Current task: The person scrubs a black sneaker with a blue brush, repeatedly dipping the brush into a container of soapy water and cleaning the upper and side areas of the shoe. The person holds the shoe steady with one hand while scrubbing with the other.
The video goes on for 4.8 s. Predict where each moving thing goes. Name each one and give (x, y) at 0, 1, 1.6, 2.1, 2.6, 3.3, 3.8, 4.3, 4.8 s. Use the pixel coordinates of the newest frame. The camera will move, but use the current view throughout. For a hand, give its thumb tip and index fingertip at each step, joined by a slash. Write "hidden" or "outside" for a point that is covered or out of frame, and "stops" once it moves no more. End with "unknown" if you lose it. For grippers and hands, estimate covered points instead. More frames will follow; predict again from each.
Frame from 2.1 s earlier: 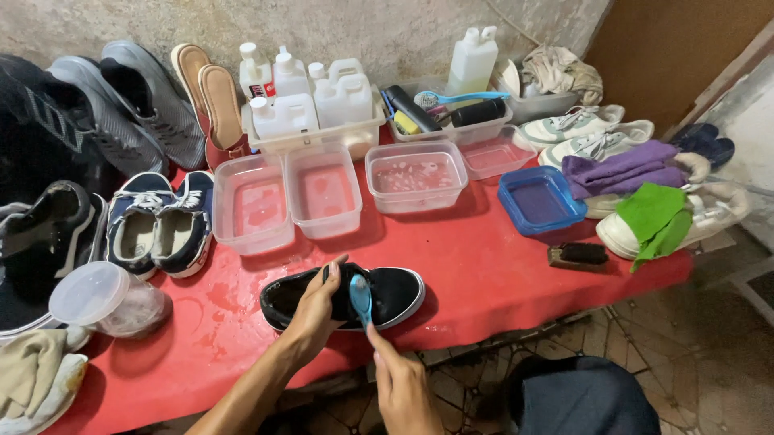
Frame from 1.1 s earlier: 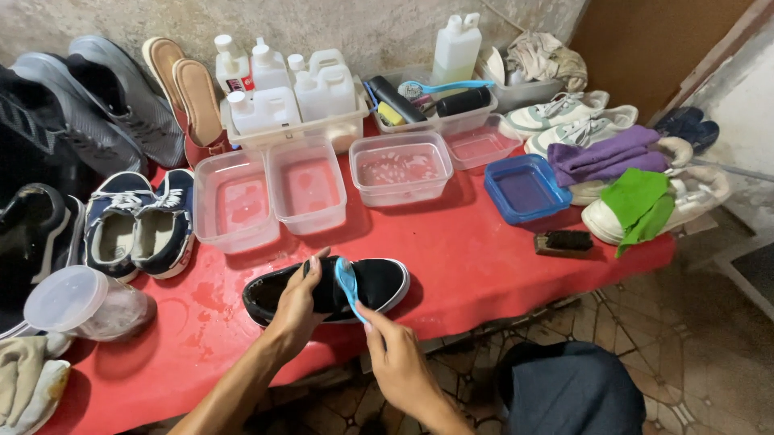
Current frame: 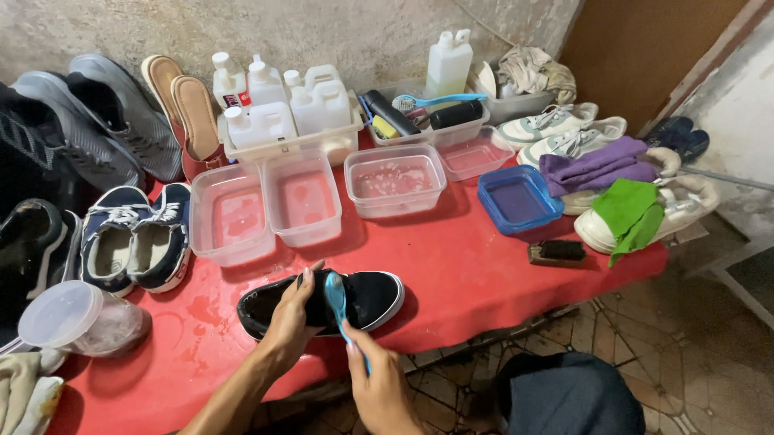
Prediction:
light blue scrub brush: (340, 309) (343, 316) (334, 281) (334, 307) (333, 300) (333, 291) (337, 296) (343, 301) (332, 320)
right hand: (351, 344)/(341, 324) (362, 364)/(350, 335) (358, 328)/(345, 301) (353, 350)/(340, 316) unknown

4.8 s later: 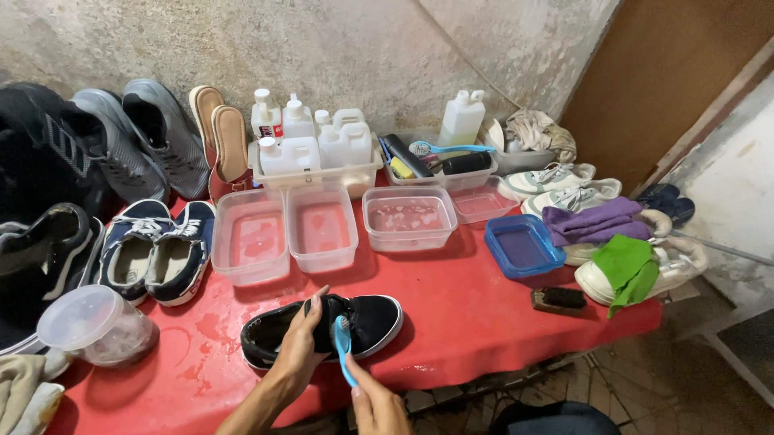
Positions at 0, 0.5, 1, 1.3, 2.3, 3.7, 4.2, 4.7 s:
light blue scrub brush: (343, 346) (348, 334) (340, 309) (350, 317) (343, 309) (406, 209) (420, 217) (519, 236)
right hand: (359, 384)/(348, 349) (361, 382)/(350, 341) (357, 354)/(344, 320) (363, 355)/(353, 325) (354, 353)/(345, 323) (428, 211)/(434, 211) (443, 235)/(441, 233) (541, 255)/(538, 250)

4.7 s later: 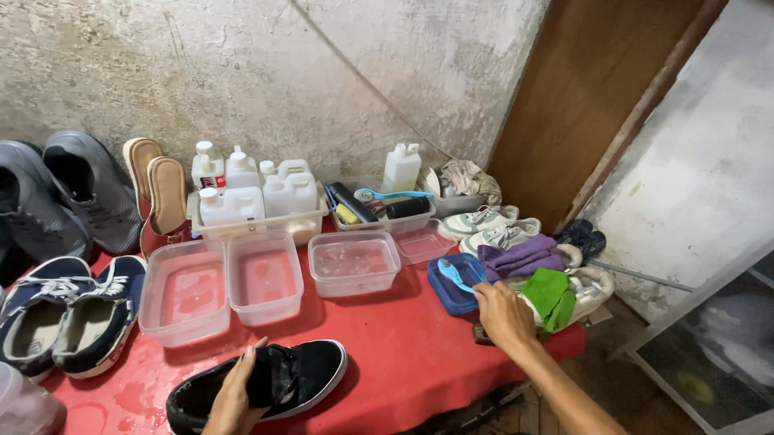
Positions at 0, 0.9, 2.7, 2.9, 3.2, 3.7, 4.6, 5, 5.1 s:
light blue scrub brush: (456, 278) (457, 281) (278, 359) (276, 375) (272, 401) (273, 394) (263, 383) (261, 394) (264, 411)
left hand: (250, 344)/(268, 336) (250, 343)/(268, 336) (244, 372)/(249, 362) (245, 370)/(256, 360) (247, 368)/(265, 366) (250, 367)/(261, 359) (232, 359)/(270, 352) (223, 358)/(268, 357) (224, 357)/(271, 358)
right hand: (476, 294)/(474, 289) (481, 303)/(476, 295) (305, 418)/(290, 390) unknown

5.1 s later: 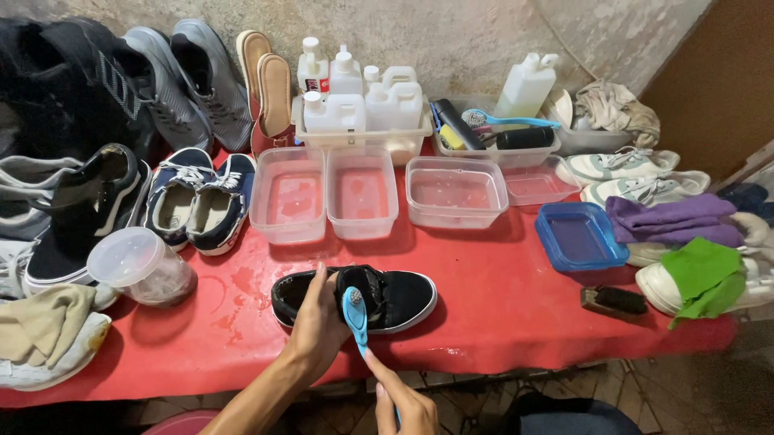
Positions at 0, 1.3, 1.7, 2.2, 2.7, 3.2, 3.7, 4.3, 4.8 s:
light blue scrub brush: (357, 320) (355, 276) (357, 279) (357, 318) (368, 279) (374, 302) (382, 323) (359, 325) (380, 311)
left hand: (324, 262)/(367, 272) (320, 259)/(368, 267) (322, 259)/(369, 259) (321, 260)/(359, 281) (337, 268)/(366, 268) (349, 278)/(359, 274) stops
right hand: (383, 379)/(366, 344) (377, 340)/(363, 308) (377, 337)/(363, 304) (386, 386)/(366, 351) (387, 342)/(374, 313) (396, 362)/(382, 330) (406, 363)/(395, 337) (378, 367)/(367, 351) (399, 362)/(387, 332)

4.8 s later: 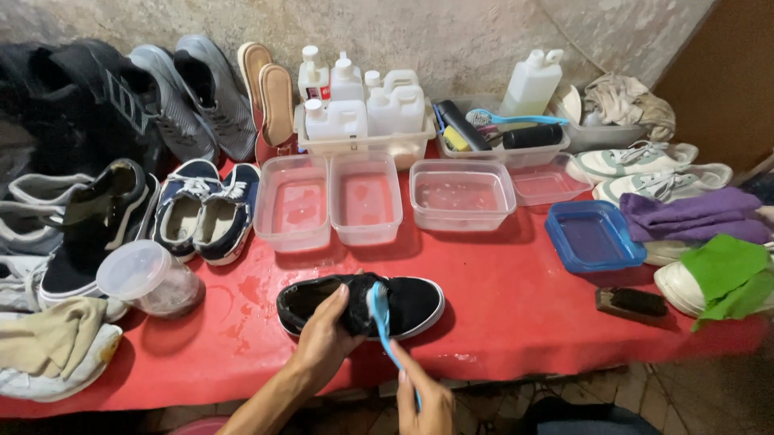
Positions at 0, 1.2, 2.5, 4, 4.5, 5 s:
light blue scrub brush: (382, 318) (378, 320) (386, 324) (360, 323) (385, 335) (388, 297)
left hand: (347, 286)/(365, 283) (326, 274)/(374, 279) (328, 274)/(371, 274) (327, 272)/(371, 278) (327, 273)/(373, 277) (347, 284)/(366, 274)
right hand: (403, 370)/(390, 339) (402, 373)/(387, 340) (409, 375)/(394, 345) (393, 382)/(376, 350) (409, 386)/(395, 356) (407, 355)/(393, 325)

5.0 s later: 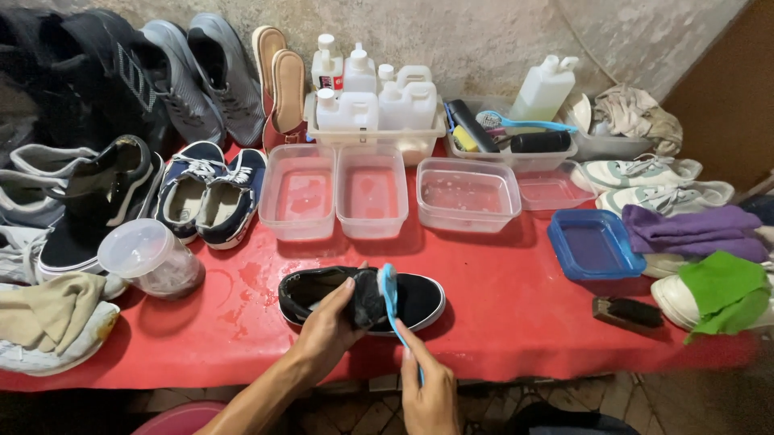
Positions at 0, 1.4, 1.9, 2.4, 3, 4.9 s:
light blue scrub brush: (391, 298) (355, 311) (364, 331) (377, 350) (381, 300) hidden
left hand: (352, 283)/(370, 274) (332, 281)/(355, 267) (332, 279)/(361, 266) (337, 280)/(365, 269) (340, 277)/(371, 270) (333, 277)/(368, 271)
right hand: (406, 357)/(394, 327) (385, 376)/(365, 341) (395, 393)/(377, 358) (405, 403)/(389, 370) (399, 359)/(386, 327) unknown

